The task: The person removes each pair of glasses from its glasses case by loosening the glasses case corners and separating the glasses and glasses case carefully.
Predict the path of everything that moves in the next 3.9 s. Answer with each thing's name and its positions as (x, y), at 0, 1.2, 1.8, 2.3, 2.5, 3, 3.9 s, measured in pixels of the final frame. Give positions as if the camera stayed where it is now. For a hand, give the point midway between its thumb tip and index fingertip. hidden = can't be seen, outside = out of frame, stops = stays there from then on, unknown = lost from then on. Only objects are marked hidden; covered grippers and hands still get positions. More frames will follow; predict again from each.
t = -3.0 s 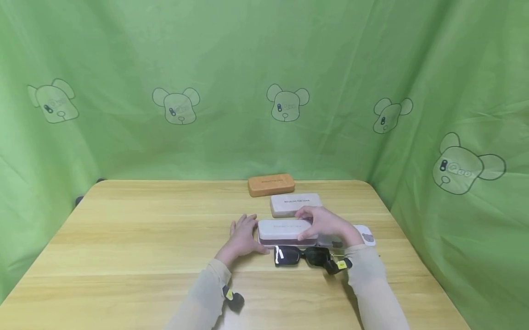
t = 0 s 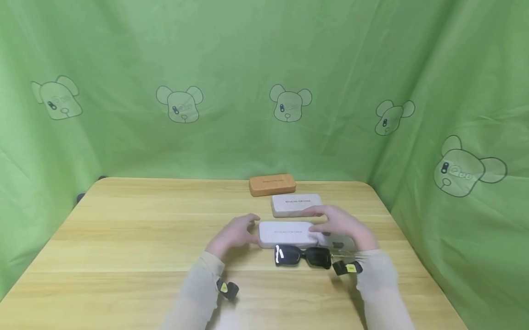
left hand: (275, 228) (283, 191) (286, 194) (289, 200) (290, 202) (290, 202) (286, 194)
right hand: (318, 219) (330, 193) (323, 199) (322, 202) (322, 202) (322, 201) (319, 198)

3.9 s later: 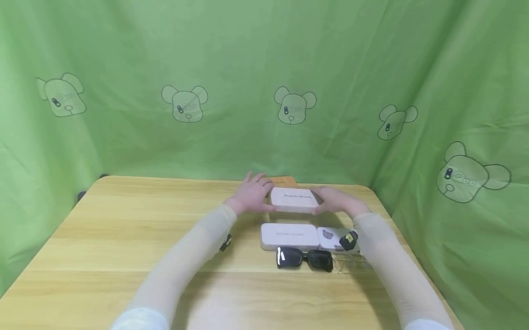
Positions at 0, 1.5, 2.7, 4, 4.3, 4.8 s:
pale pink glasses case with dark lettering: (295, 199) (254, 202) (226, 220) (226, 231) (228, 232) (231, 233)
left hand: (289, 196) (246, 200) (217, 218) (217, 228) (219, 229) unknown
right hand: (322, 201) (285, 205) (258, 220) (256, 231) stops

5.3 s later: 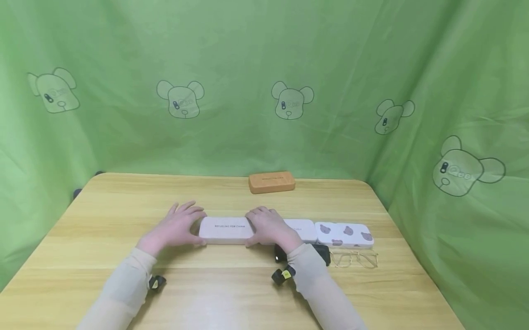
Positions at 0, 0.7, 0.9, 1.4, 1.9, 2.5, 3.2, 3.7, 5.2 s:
right hand: (259, 229) (250, 223) (246, 220) (241, 225) (241, 228) (242, 228) (243, 228) (243, 228) (243, 218)

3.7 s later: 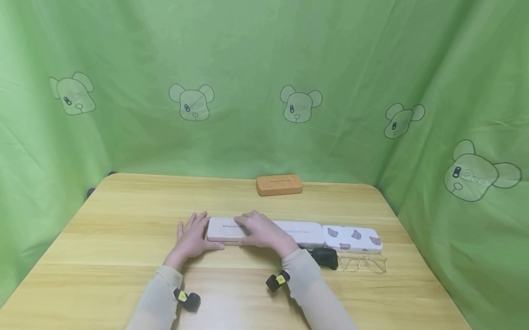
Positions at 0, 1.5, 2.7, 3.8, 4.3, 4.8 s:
right hand: (250, 229) (251, 220) (250, 219) (253, 211) (250, 211) (246, 218)

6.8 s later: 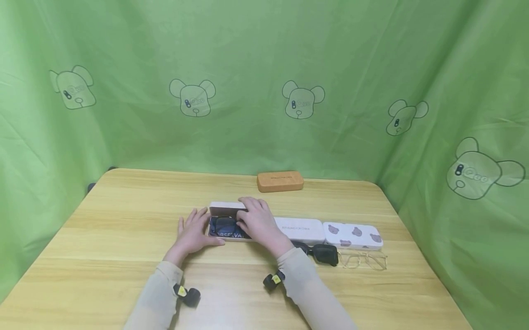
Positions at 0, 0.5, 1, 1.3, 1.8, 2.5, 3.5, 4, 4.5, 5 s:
black-framed clear eyeglasses: (236, 224) (236, 223) (237, 223) (237, 223) (237, 225) (242, 234) (246, 244) (248, 247) stops
right hand: (251, 221) (251, 220) (252, 219) (252, 219) (252, 221) (257, 228) (260, 237) (262, 239) stops

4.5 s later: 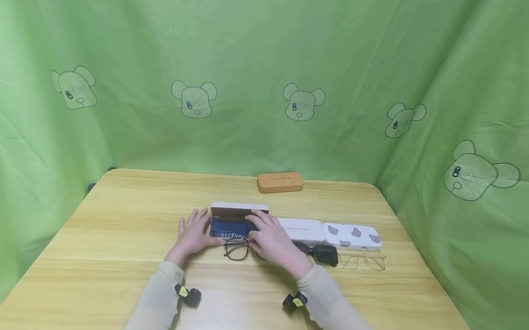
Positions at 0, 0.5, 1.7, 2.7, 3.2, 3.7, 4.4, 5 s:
right hand: (263, 241) (265, 242) (262, 236) (265, 220) (267, 207) (263, 199) stops

